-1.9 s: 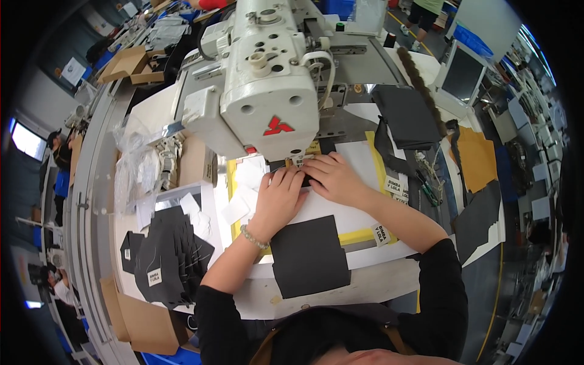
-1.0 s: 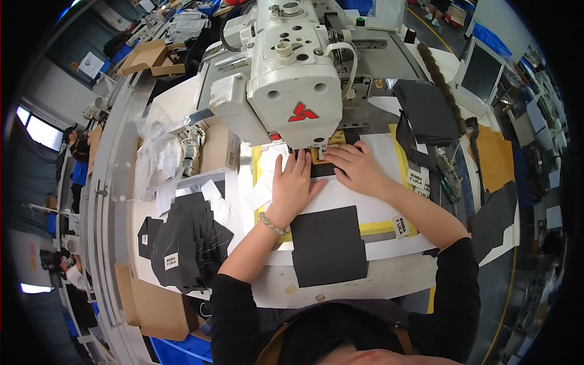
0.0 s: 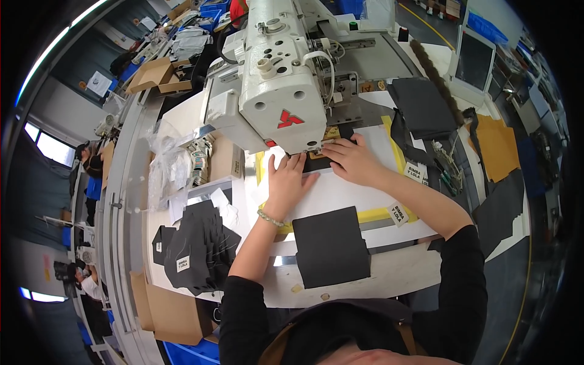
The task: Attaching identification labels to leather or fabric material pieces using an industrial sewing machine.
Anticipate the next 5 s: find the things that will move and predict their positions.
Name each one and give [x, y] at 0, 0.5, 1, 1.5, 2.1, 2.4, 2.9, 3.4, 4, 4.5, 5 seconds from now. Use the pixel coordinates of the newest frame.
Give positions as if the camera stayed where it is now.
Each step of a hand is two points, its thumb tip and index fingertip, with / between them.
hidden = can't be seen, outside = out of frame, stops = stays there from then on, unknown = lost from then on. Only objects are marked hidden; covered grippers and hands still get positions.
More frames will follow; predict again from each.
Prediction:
black fabric piece with brand label: [318, 157] [323, 154] [310, 167] [313, 167] [316, 167] [317, 167] [316, 167] [314, 157] [311, 159] [327, 163] [327, 158]
left hand: [315, 174]/[302, 153] [314, 176]/[300, 155] [302, 183]/[291, 161] [308, 179]/[309, 165] [306, 173]/[313, 164] [306, 172]/[315, 164] [304, 172]/[314, 165] [299, 164]/[311, 155] [291, 168]/[297, 158] [304, 182]/[308, 179] [306, 174]/[307, 171]
right hand: [334, 163]/[326, 150] [349, 175]/[337, 158] [333, 187]/[328, 173] [335, 186]/[329, 172] [334, 185]/[329, 170] [336, 182]/[333, 170] [335, 184]/[333, 172] [333, 169]/[337, 160] [334, 170]/[336, 166] [350, 177]/[354, 172] [351, 172]/[349, 160]

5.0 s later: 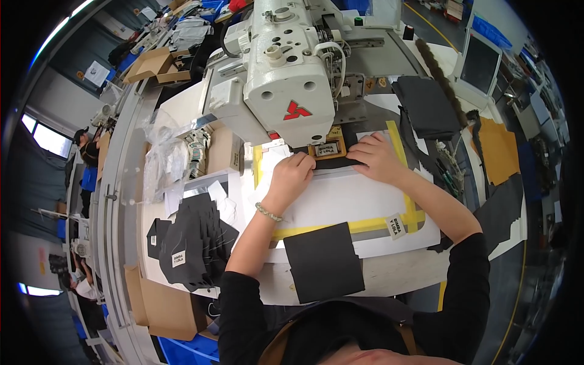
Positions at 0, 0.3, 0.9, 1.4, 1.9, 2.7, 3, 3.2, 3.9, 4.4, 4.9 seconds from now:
black fabric piece with brand label: [329, 153] [331, 154] [345, 199] [321, 237] [324, 237] [320, 238] [310, 227] [289, 224] [179, 247] stops
green-handled thread snips: [447, 177] [447, 177] [447, 177] [447, 177] [467, 157] [346, 188] [358, 177] [377, 178] [417, 167] [431, 152] [431, 156]
left hand: [307, 169]/[309, 167] [318, 175]/[317, 169] [337, 233]/[344, 228] [341, 265]/[349, 258] [345, 264]/[352, 253] [340, 264]/[349, 257] [300, 237]/[293, 241] [275, 216]/[266, 218] [160, 266]/[154, 259] [201, 231]/[191, 216] [282, 171]/[283, 160]
right hand: [353, 169]/[352, 157] [362, 168]/[353, 161] [396, 219]/[392, 211] [449, 173]/[452, 166] [462, 156]/[460, 159] [352, 188]/[334, 184] [364, 183]/[351, 171] [382, 183]/[372, 169] [422, 169]/[416, 150] [432, 155]/[433, 140] [430, 157]/[432, 145]

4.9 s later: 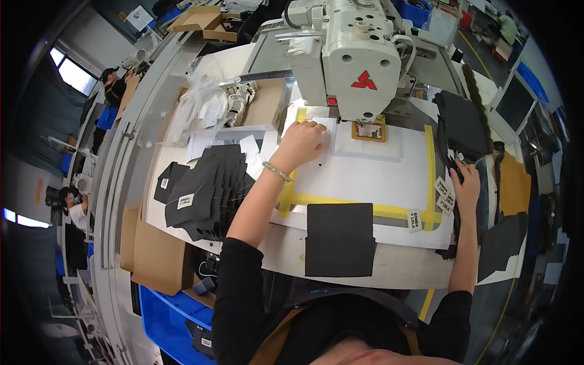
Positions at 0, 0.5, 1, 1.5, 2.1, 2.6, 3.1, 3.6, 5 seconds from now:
small white backing patch: [322, 128] [319, 114] [319, 119] [321, 125] [378, 151] [372, 151] [373, 153] [374, 152] [368, 135]
left hand: [319, 142]/[322, 132] [318, 136]/[322, 122] [318, 129]/[318, 121] [314, 134]/[313, 134] [359, 156]/[366, 152] [359, 159]/[362, 152] [366, 174]/[369, 158] [367, 177]/[372, 156] [370, 177]/[369, 148]
right hand: [453, 170]/[458, 160] [452, 171]/[457, 160] [452, 172]/[457, 161] [454, 164]/[458, 151] [387, 167]/[384, 161] [384, 173]/[380, 157] [384, 172]/[380, 155] [385, 171]/[384, 158] [380, 172]/[376, 148]

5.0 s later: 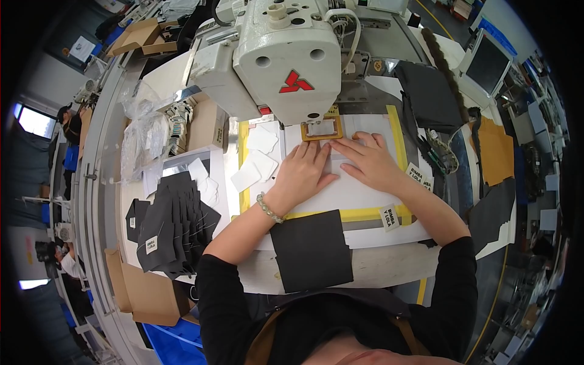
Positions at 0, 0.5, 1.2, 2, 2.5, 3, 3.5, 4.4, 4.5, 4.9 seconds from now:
plain black fabric piece: [311, 251] [311, 251] [311, 251] [311, 251] [311, 251] [318, 255] [318, 256] [337, 253] [346, 251] [398, 211]
left hand: [333, 175]/[326, 144] [333, 177]/[323, 145] [334, 162]/[330, 131] [328, 160]/[331, 134] [311, 166]/[314, 156] [315, 226]/[317, 212] [314, 227]/[322, 208] [325, 243]/[320, 238] [334, 241]/[330, 234] [389, 196]/[397, 185]
right hand: [344, 167]/[335, 143] [344, 168]/[335, 144] [342, 168]/[335, 145] [341, 171]/[334, 148] [354, 173]/[347, 152] [356, 232]/[351, 218] [354, 232]/[349, 219] [354, 269]/[341, 272] [353, 255]/[338, 260] [373, 214]/[374, 189]

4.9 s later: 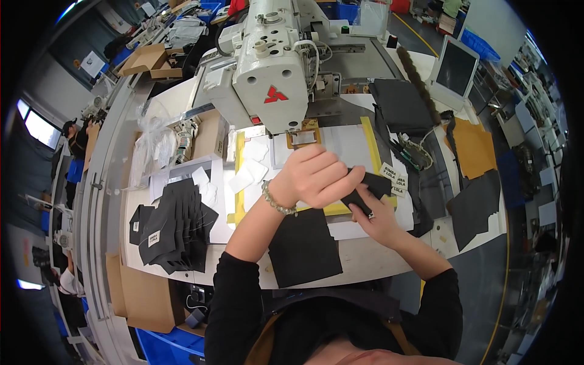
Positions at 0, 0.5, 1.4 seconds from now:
plain black fabric piece: [365, 190] [365, 150] [351, 151]
left hand: [356, 178]/[358, 165] [347, 188]/[355, 164] [320, 175]/[327, 170]
right hand: [352, 208]/[350, 184] [371, 174]/[379, 147] [368, 171]/[377, 142]

